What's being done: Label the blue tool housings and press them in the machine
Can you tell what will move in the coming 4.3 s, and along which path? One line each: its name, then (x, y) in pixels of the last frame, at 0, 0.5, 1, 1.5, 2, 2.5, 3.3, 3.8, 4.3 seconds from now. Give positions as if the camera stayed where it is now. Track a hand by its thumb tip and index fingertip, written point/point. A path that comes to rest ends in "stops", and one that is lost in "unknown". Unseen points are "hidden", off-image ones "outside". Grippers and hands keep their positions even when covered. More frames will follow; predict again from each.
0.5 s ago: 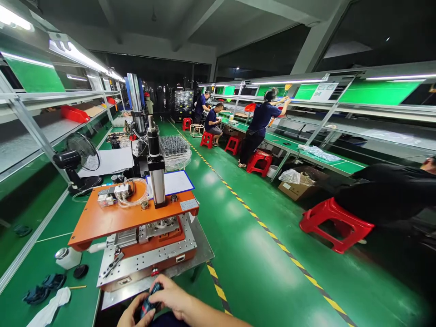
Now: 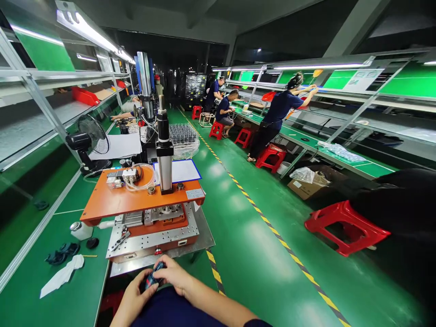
blue tool housing: (154, 276) (155, 276) (157, 273) (157, 273) (157, 272) (157, 273) (160, 270) (154, 253) (164, 220)
blue tool housing: hidden hidden hidden hidden hidden hidden hidden (170, 215) (183, 216)
left hand: (157, 284)/(156, 272) (157, 284)/(156, 272) (159, 279)/(158, 268) (159, 279)/(158, 268) (159, 280)/(158, 269) (159, 280)/(158, 269) (162, 277)/(161, 265) (158, 259)/(154, 251) (163, 225)/(163, 216)
right hand: (154, 278)/(155, 267) (155, 276)/(156, 268) (156, 273)/(158, 264) (158, 273)/(158, 264) (157, 272)/(158, 265) (156, 271)/(158, 265) (159, 268)/(160, 263) (173, 219)/(172, 214) (185, 222)/(185, 215)

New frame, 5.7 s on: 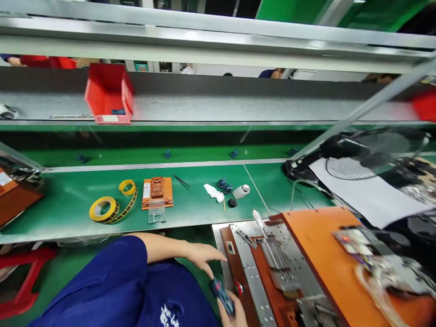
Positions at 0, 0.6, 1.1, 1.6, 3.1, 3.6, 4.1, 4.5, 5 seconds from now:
blue tool housing: (222, 296) (147, 157) (138, 157) stops
blue tool housing: (168, 154) (168, 154) (168, 154) (166, 168) (160, 187) stops
black tweezers: (182, 182) (182, 182) (182, 182) (182, 182) (181, 181) (181, 176) (151, 174) (143, 173) (165, 171)
clear hinged jig lid: (157, 214) (157, 214) (157, 214) (157, 214) (162, 199) (166, 203) stops
left hand: (217, 274)/(223, 262) (153, 162)/(151, 159) (162, 156)/(156, 151) (163, 155)/(170, 160) (150, 186)/(155, 188) (138, 185)/(138, 184) (133, 188)/(132, 191) (134, 189)/(134, 192) (142, 184)/(135, 182)
right hand: (218, 280)/(220, 273) (174, 202)/(175, 201) (177, 213)/(175, 212) (177, 201)/(176, 202) (182, 186)/(186, 184) (182, 183)/(185, 183) (148, 178)/(149, 177) (139, 178)/(142, 179) (160, 178)/(162, 178)

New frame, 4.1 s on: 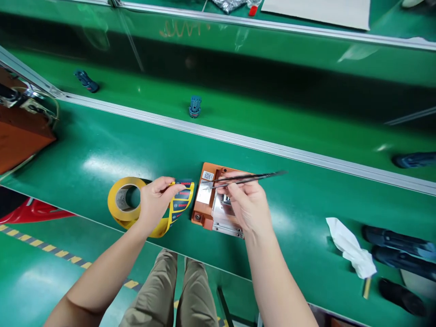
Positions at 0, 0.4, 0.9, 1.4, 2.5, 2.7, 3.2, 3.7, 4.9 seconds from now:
blue tool housing: (227, 197) (227, 197) (227, 197) (227, 197) (227, 197) (227, 197) (227, 197) (227, 197) (248, 197)
black tweezers: (245, 178) (223, 169) (284, 179) (285, 182) (284, 183) (327, 190) (278, 196) (288, 198) (288, 198)
clear hinged jig lid: (225, 213) (225, 213) (225, 213) (225, 213) (225, 213) (225, 213) (220, 256) (223, 248) (240, 272)
left hand: (182, 184)/(177, 185) (183, 189)/(180, 191) (197, 173)/(183, 159) (227, 236)/(233, 222) (224, 228)/(240, 208) (235, 231)/(241, 199) (222, 268)/(230, 272) (213, 248)/(223, 231) (210, 242)/(221, 228)
right hand: (229, 182)/(227, 176) (206, 177)/(207, 173) (256, 186)/(255, 183) (261, 189)/(259, 186) (260, 190)/(258, 186) (292, 187)/(290, 186) (276, 207)/(278, 197) (247, 214)/(233, 200) (238, 219)/(256, 201)

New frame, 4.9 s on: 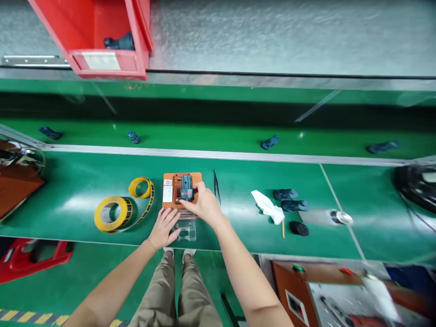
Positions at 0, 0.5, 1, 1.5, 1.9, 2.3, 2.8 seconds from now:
blue tool housing: (187, 187) (298, 317) hidden hidden hidden hidden hidden
left hand: (177, 227)/(181, 214) (302, 304)/(279, 251) unknown
right hand: (182, 201)/(191, 188) outside/(304, 300) unknown

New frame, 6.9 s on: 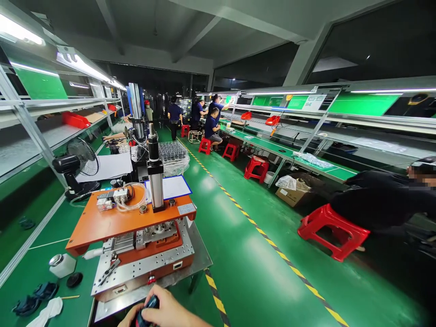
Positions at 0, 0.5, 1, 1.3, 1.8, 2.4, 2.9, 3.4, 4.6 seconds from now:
blue tool housing: (147, 312) (147, 311) (145, 313) (145, 316) (144, 318) (145, 318) (147, 316) (147, 312) (139, 277)
right hand: (146, 317)/(146, 305) (147, 315)/(146, 304) (146, 315)/(147, 305) (143, 317)/(145, 306) (143, 320)/(145, 309) (145, 320)/(145, 309) (144, 317)/(147, 308) (147, 314)/(146, 305) (167, 236)/(165, 231)

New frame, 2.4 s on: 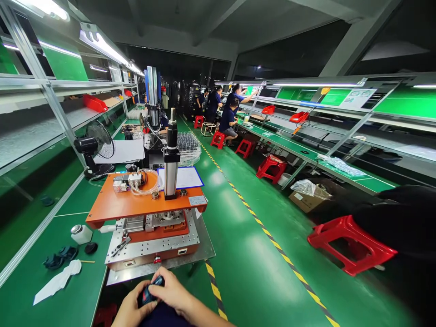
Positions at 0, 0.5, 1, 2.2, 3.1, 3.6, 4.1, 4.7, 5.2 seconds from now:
blue tool housing: hidden hidden hidden (171, 223) (204, 235) (177, 261) (134, 305) outside hidden
blue tool housing: (151, 292) (153, 290) (153, 287) (147, 255) (172, 226) (175, 225) hidden hidden hidden
left hand: (156, 301)/(154, 285) (156, 301)/(155, 284) (157, 298)/(156, 283) (151, 260)/(147, 250) (172, 226)/(168, 223) unknown
right hand: (152, 293)/(152, 284) (151, 290)/(153, 283) (153, 288)/(153, 281) (175, 223)/(173, 218) (204, 238)/(204, 239) unknown

